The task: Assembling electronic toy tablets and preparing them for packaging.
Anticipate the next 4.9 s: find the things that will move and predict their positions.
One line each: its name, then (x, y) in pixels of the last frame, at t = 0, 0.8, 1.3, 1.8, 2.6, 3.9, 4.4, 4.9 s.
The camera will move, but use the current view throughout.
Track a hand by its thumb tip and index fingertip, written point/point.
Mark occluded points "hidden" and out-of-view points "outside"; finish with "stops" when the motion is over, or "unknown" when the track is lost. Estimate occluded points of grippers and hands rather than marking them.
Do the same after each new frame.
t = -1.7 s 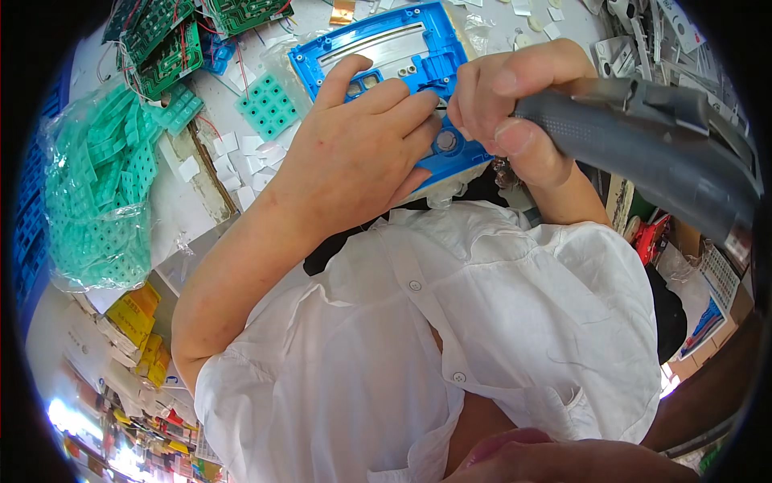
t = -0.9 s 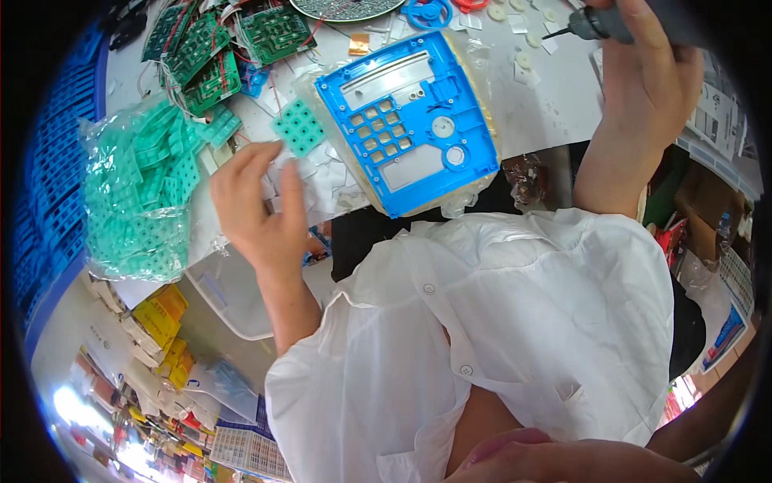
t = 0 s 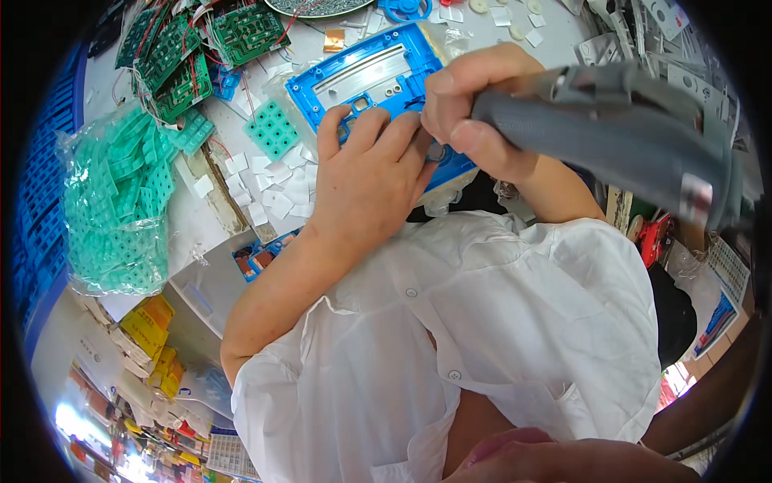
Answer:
gray electric screwdriver: (579, 130) (615, 83) (598, 87) (605, 144) (616, 120) (528, 45) (545, 47) (570, 62)
left hand: (425, 165)/(424, 132) (420, 120)/(412, 94) (416, 107)/(412, 85) (418, 105)/(413, 86) (387, 119)/(402, 108) (585, 93)/outside (579, 92)/outside (594, 91)/outside
right hand: (454, 140)/(431, 73) (523, 87)/(499, 9) (484, 85)/(471, 27) (477, 141)/(458, 74) (535, 135)/(492, 38) (412, 83)/(387, 10) (399, 84)/(391, 27) (400, 91)/(389, 46)

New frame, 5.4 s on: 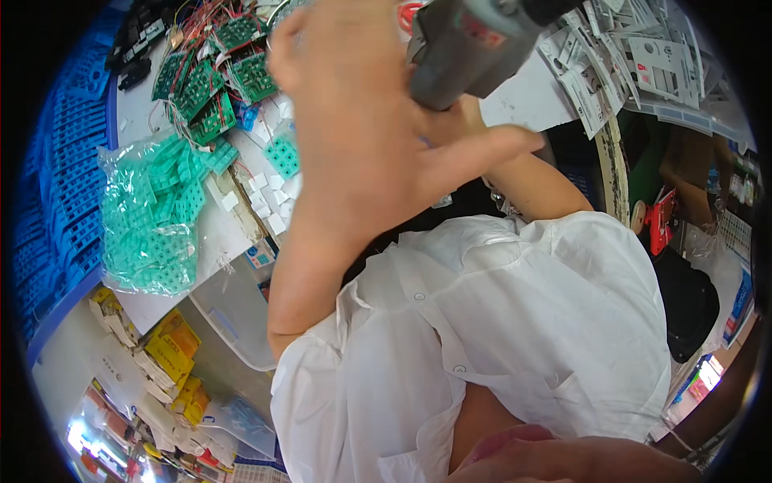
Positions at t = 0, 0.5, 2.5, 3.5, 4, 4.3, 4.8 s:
gray electric screwdriver: (456, 60) (509, 76) (459, 60) (479, 82) (459, 88) (479, 111) (500, 68)
left hand: (412, 57)/outside (419, 185)/(411, 147) (403, 183)/(406, 147) (408, 190)/(412, 148) (409, 188)/(414, 155) (410, 178)/(414, 157) (389, 193)/(396, 159)
right hand: (381, 103)/(371, 77) (407, 117)/(388, 69) (381, 98)/(373, 73) (423, 115)/(400, 60) (421, 125)/(407, 78) (413, 150)/(399, 113) (442, 109)/(407, 46)

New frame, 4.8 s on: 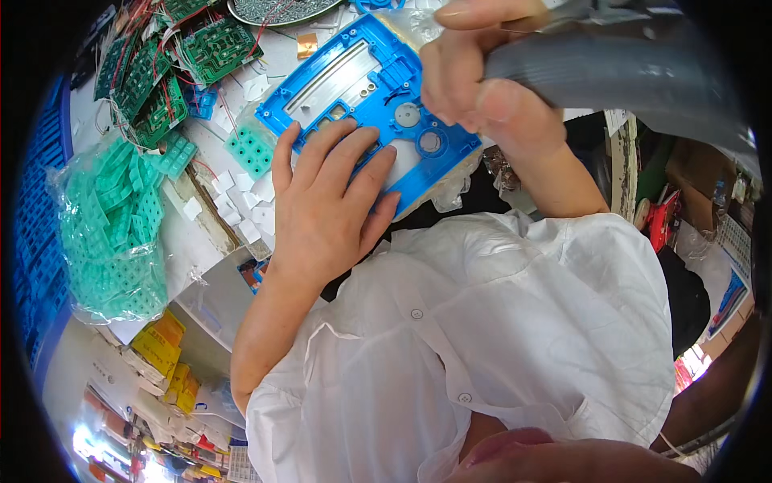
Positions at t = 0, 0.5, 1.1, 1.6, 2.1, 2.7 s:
gray electric screwdriver: (591, 70) (565, 80) (585, 65) (591, 74) hidden hidden
left hand: (381, 194)/(392, 154) (384, 186)/(390, 155) (385, 186)/(390, 156) (384, 186)/(388, 156) (407, 199)/(413, 135) (379, 213)/(392, 163)
right hand: (490, 114)/(433, 3) (437, 133)/(411, 59) (474, 105)/(416, 10) (457, 121)/(412, 42) unknown

